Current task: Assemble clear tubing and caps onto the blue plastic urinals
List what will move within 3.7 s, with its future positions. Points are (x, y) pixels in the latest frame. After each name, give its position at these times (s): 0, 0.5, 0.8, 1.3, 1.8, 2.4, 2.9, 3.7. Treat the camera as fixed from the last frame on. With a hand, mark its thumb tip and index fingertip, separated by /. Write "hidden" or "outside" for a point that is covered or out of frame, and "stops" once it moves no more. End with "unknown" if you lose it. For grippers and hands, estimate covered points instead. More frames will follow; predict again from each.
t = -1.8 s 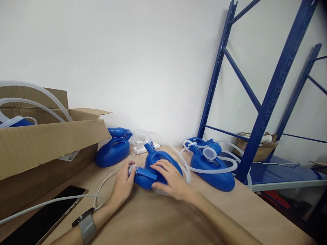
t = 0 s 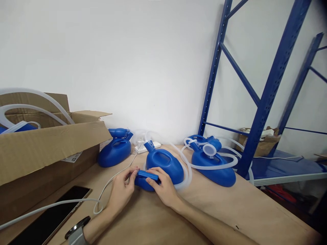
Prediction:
blue urinal receiver cup with handle: (146, 180) (149, 175) (148, 180) (153, 172) (152, 180) (151, 183) (147, 182) (150, 187)
white plastic ring: hidden (136, 170) (133, 173) (140, 167) (138, 178) hidden hidden (133, 178)
clear round cap with tether loop: hidden hidden hidden (129, 172) (133, 195) (130, 193) stops
left hand: (138, 170)/(140, 170) (123, 159)/(127, 161) (137, 170)/(138, 166) (134, 170)/(132, 160) (145, 178)/(137, 184) (138, 176)/(139, 174) (140, 178)/(142, 176) (142, 153)/(141, 146)
right hand: (146, 177)/(144, 171) (153, 171)/(150, 167) (151, 175)/(147, 171) (160, 166)/(156, 163) (157, 174)/(152, 171) (154, 183)/(153, 165) (147, 147)/(150, 139) (149, 144)/(148, 141)

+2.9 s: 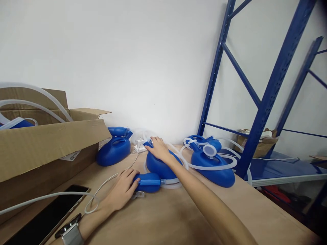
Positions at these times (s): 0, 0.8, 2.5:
left hand: (140, 178)/(142, 176) (142, 153)/(141, 146) unknown

